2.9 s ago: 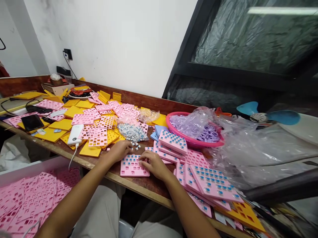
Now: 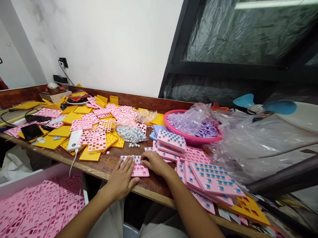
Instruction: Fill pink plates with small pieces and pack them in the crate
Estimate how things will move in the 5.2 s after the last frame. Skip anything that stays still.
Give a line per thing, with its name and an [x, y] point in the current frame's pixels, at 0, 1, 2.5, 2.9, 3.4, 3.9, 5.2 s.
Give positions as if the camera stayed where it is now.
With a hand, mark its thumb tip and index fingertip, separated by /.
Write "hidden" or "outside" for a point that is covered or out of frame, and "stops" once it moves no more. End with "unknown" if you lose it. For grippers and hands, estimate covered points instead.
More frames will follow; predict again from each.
left hand: [138, 179]/[137, 161] [129, 147]/[131, 146] [127, 170]/[125, 169] [127, 167]/[127, 168] [127, 165]/[127, 168] [129, 176]/[128, 173] [131, 144]/[131, 144]
right hand: [141, 162]/[141, 161] [141, 160]/[139, 162] [144, 160]/[142, 160] [146, 160]/[144, 162] [143, 163]/[142, 163] [142, 169]/[140, 161] [136, 146]/[137, 145]

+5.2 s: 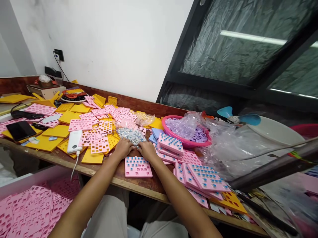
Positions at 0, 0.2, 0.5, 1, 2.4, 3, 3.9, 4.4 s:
left hand: [134, 147]/[133, 147] [135, 148]/[134, 148] [133, 149]/[135, 148] [131, 175]/[132, 174] [130, 167]/[130, 167] [131, 137]/[132, 135] [136, 145]/[138, 145] [137, 170]/[142, 170]
right hand: [139, 148]/[139, 147] [141, 150]/[139, 148] [146, 164]/[143, 161] [138, 167]/[141, 165] [141, 165]/[140, 168] [139, 150]/[138, 148] [149, 167]/[147, 164] [146, 168]/[143, 166]

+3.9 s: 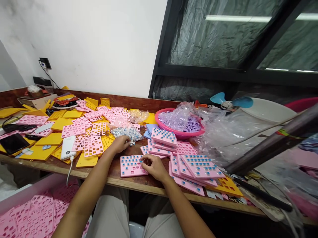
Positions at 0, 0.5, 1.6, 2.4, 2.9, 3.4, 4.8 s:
left hand: [130, 144]/[131, 143] [131, 168]/[136, 167] [134, 168]/[138, 167] [132, 169]/[135, 169] [136, 174]/[140, 174] [128, 151]/[130, 149] [141, 179]/[137, 174]
right hand: [142, 163]/[140, 161] [140, 165]/[137, 163] [141, 163]/[139, 166] [132, 145]/[132, 144] [141, 156]/[138, 155] [146, 164]/[143, 164] [146, 177]/[141, 168]

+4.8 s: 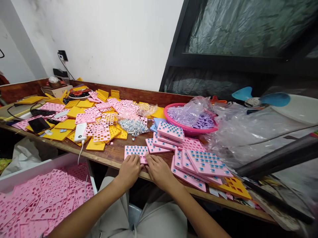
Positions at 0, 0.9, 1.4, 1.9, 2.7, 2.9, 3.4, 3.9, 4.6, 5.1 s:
left hand: [143, 167]/[141, 162] [134, 143]/[135, 141] [134, 161]/[135, 161] [132, 160]/[134, 162] [134, 160]/[135, 161] [134, 159]/[134, 161] [134, 158]/[134, 160] [135, 166]/[137, 160] [132, 132]/[131, 132] [135, 133]/[134, 133]
right hand: [148, 166]/[144, 157] [149, 166]/[145, 156] [147, 147]/[145, 147] [135, 137]/[135, 136] [138, 157]/[140, 157] [139, 157]/[139, 157] [140, 155]/[139, 157] [140, 154]/[140, 156] [145, 147]/[143, 146] [143, 163]/[147, 159]

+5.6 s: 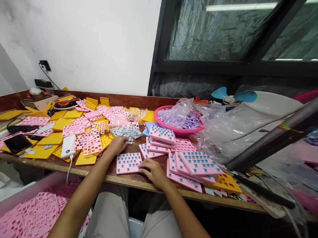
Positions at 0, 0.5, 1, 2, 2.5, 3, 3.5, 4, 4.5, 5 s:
pink plate with blue buttons: [129, 163] [131, 163] [131, 165] [132, 160] [132, 161] [132, 161] [179, 161] [198, 162] stops
pink plate with empty square holes: [184, 145] [184, 145] [184, 145] [181, 146] [180, 146] [186, 143] [233, 135] [221, 169] [120, 172] [126, 165]
left hand: [126, 143]/[128, 142] [133, 157]/[135, 155] [135, 165]/[137, 164] [138, 161]/[139, 163] [136, 172]/[134, 154] [134, 170]/[130, 151] [186, 179]/[177, 152] [186, 168]/[178, 148] [110, 170]/[112, 162] [138, 191]/[126, 167]
right hand: [139, 169]/[138, 168] [140, 167]/[138, 167] [141, 173]/[137, 168] [173, 146]/[170, 140] [187, 153]/[175, 139] [196, 151]/[187, 138] [244, 148]/[240, 129] [223, 189]/[227, 161] [131, 177]/[123, 161] [130, 145]/[129, 144]

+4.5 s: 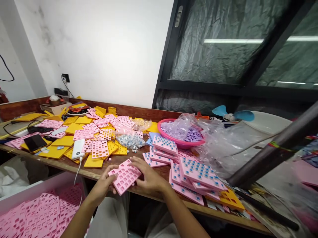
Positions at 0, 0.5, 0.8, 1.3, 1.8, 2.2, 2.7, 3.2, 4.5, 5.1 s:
pink plate with empty square holes: [125, 177] [131, 171] [135, 172] [135, 172] [135, 172] [134, 172] [134, 172] [134, 173] [135, 169] [135, 170]
left hand: [118, 172]/[118, 165] [143, 194]/[131, 172] [132, 163]/[134, 162] [131, 149]/[133, 151] [128, 160]/[130, 159] [128, 162]/[129, 160] [129, 160]/[130, 161] [129, 160]/[130, 161] [126, 159]/[128, 161] [128, 158]/[127, 157]
right hand: [136, 181]/[129, 165] [135, 152]/[133, 151] [137, 151]/[136, 150] [136, 153]/[133, 152] [135, 158]/[131, 155] [134, 160]/[130, 159] [131, 162]/[130, 161] [133, 157]/[131, 157] [134, 161]/[131, 161] [134, 161]/[133, 162]

